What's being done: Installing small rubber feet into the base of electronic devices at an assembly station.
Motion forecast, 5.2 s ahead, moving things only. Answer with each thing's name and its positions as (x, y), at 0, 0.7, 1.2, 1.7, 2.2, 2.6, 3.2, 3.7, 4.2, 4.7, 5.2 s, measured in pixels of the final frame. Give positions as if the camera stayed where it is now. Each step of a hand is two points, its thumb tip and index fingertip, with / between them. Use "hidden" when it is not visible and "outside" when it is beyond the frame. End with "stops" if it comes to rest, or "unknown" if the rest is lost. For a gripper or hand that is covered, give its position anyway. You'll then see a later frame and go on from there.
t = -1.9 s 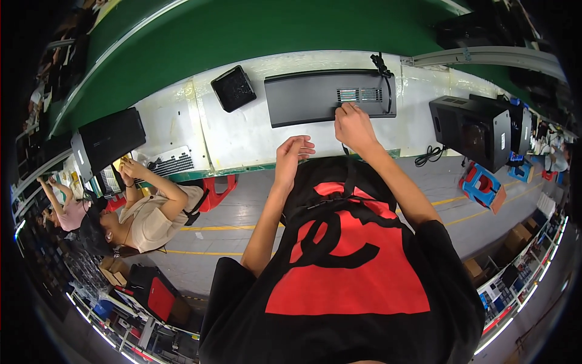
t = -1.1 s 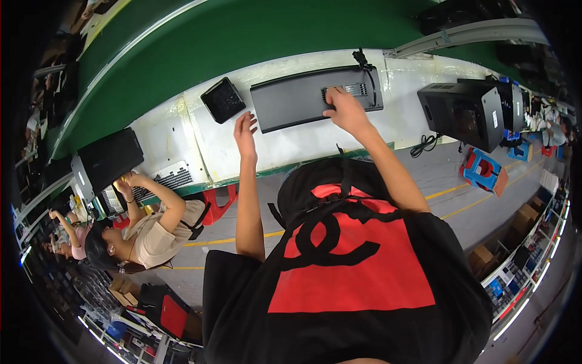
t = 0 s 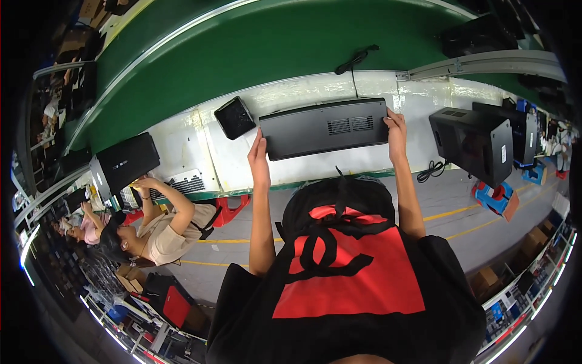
small black rubber feet: hidden hidden hidden (317, 157) hidden hidden hidden hidden (326, 157) (329, 165) hidden
left hand: (262, 139)/(261, 130) (245, 121)/(243, 117) (235, 116)/(232, 114) (302, 148)/(312, 140) (339, 140)/(333, 135) (317, 131)/(311, 129) (316, 127)/(312, 125) (313, 141)/(321, 137) (321, 156)/(322, 148) (321, 165)/(328, 161) (308, 140)/(308, 138)
right hand: (388, 117)/(386, 107) (407, 176)/(407, 169) (409, 171)/(408, 164) (334, 171)/(334, 162) (374, 149)/(376, 146) (382, 105)/(382, 103) (380, 98)/(379, 94) (356, 132)/(357, 118) (334, 165)/(334, 159) (340, 168)/(337, 162) (341, 123)/(340, 120)

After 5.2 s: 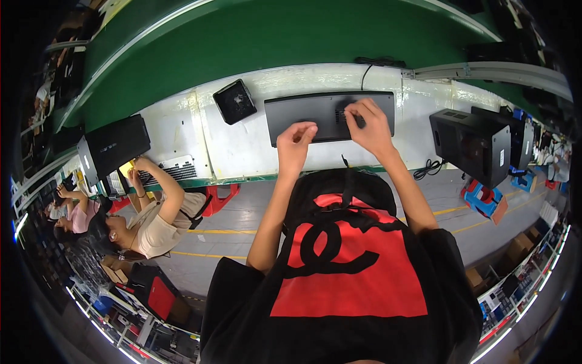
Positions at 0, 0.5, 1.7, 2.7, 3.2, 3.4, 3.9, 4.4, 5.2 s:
left hand: (316, 128)/(315, 127) (310, 126)/(307, 124) (309, 124)/(306, 123) (310, 125)/(307, 124) (310, 124)/(307, 123) (308, 125)/(305, 124) (307, 124)/(306, 122) (334, 148)/(338, 141) (317, 124)/(315, 123)
right hand: (351, 113)/(351, 111) (336, 102)/(337, 99) (337, 97)/(334, 92) (339, 99)/(336, 98) (335, 95)/(332, 89) (334, 98)/(334, 95) (335, 103)/(334, 101) (351, 146)/(353, 141) (339, 100)/(340, 99)

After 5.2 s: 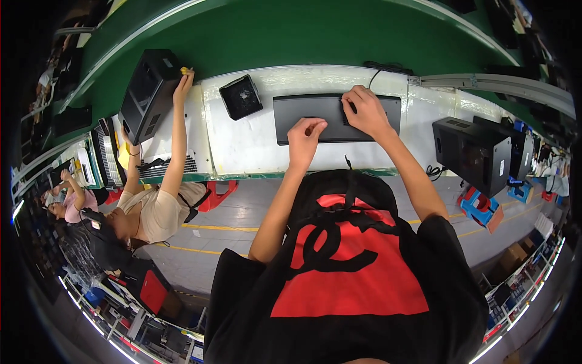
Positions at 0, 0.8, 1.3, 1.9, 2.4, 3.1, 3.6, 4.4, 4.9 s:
black vented device with power cord: (336, 118) (336, 118) (336, 118) (336, 118) (336, 118) (325, 109) (368, 101) (422, 7) (426, 18)
left hand: (324, 123)/(322, 121) (326, 125)/(323, 122) (323, 123)/(320, 121) (313, 120)/(313, 122) (246, 128)/(260, 143) (244, 118)/(255, 115) (292, 71)/(300, 78) (273, 162)/(275, 161) (258, 105)/(258, 104)
right hand: (348, 101)/(349, 100) (343, 97)/(337, 87) (338, 97)/(334, 88) (338, 97)/(331, 90) (346, 89)/(343, 87) (388, 80)/(375, 86) (440, 97)/(425, 80) (441, 4)/outside (454, 25)/(448, 19)

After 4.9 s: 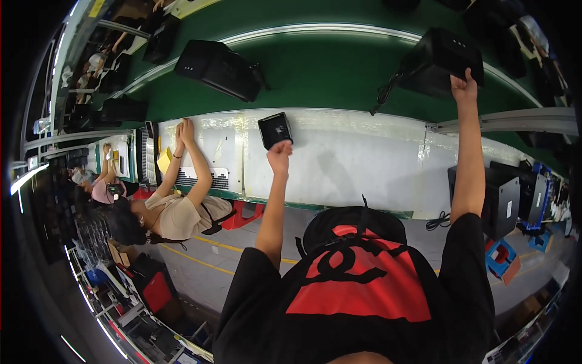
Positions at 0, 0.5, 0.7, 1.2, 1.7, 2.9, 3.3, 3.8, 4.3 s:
black vented device with power cord: (441, 64) (445, 69) (444, 66) (449, 64) (469, 76) stops
black vented device with power cord: (489, 200) (489, 200) (489, 200) (489, 200) (489, 200) (489, 200) (494, 200) (499, 203) (480, 190)
black vented device with power cord: (218, 70) (218, 70) (218, 70) (229, 62) (236, 71) (261, 67) stops
left hand: (288, 142)/(288, 141) (246, 119)/(249, 116) (192, 82)/(197, 82) (205, 52)/(197, 47) (225, 40)/(218, 45) (359, 178)/(363, 181) (447, 186)/(456, 181) (492, 198)/(488, 198) (484, 176)/(480, 177)
right hand: (466, 68)/(460, 63) (471, 89)/(465, 84) (476, 88)/(468, 81) (480, 84)/(472, 79) (448, 149)/(441, 144) (497, 254)/(497, 254) (507, 210)/(516, 206) (509, 205)/(515, 201) (488, 243)/(489, 238)

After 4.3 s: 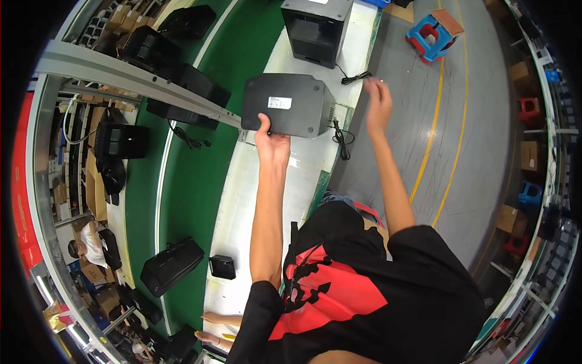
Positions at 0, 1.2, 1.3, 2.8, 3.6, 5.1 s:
black vented device with power cord: (287, 106) (238, 221) (239, 223) (243, 237) (244, 224) (232, 237)
left hand: (260, 111)/(271, 106) (205, 249)/(210, 234) (206, 252)/(211, 237) (257, 263)/(255, 258) (252, 250)/(248, 247) (230, 262)/(229, 259)
right hand: (366, 88)/(363, 85) (365, 138)/(336, 145) (369, 141)/(342, 146) (225, 183)/(230, 179) (231, 168)/(245, 169) (338, 158)/(340, 152)

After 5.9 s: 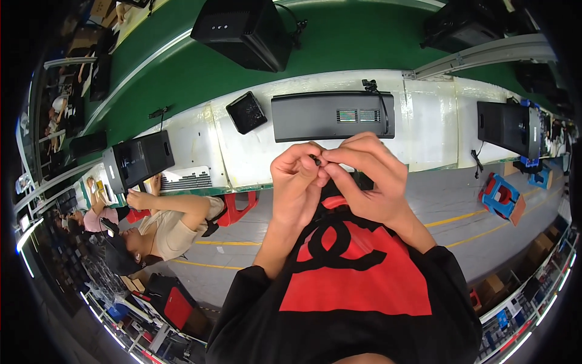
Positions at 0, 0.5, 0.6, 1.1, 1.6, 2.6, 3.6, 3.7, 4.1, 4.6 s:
small black rubber feet: (316, 160) (362, 158) (366, 156) (375, 156) hidden hidden hidden hidden hidden hidden
left hand: (306, 163)/(316, 152) (355, 164)/(357, 149) (360, 162)/(361, 145) (371, 161)/(373, 147) (342, 157)/(343, 150) (348, 163)/(352, 154) (360, 174)/(359, 178) (365, 178)/(364, 183) (370, 178)/(367, 183) (349, 155)/(350, 161)
right hand: (336, 165)/(333, 154) (369, 166)/(374, 156) (376, 163)/(380, 154) (386, 161)/(387, 156) (395, 137)/(397, 135) (390, 132)/(394, 125) (375, 179)/(371, 174) (376, 185)/(374, 178) (379, 183)/(377, 177) (387, 136)/(387, 135)

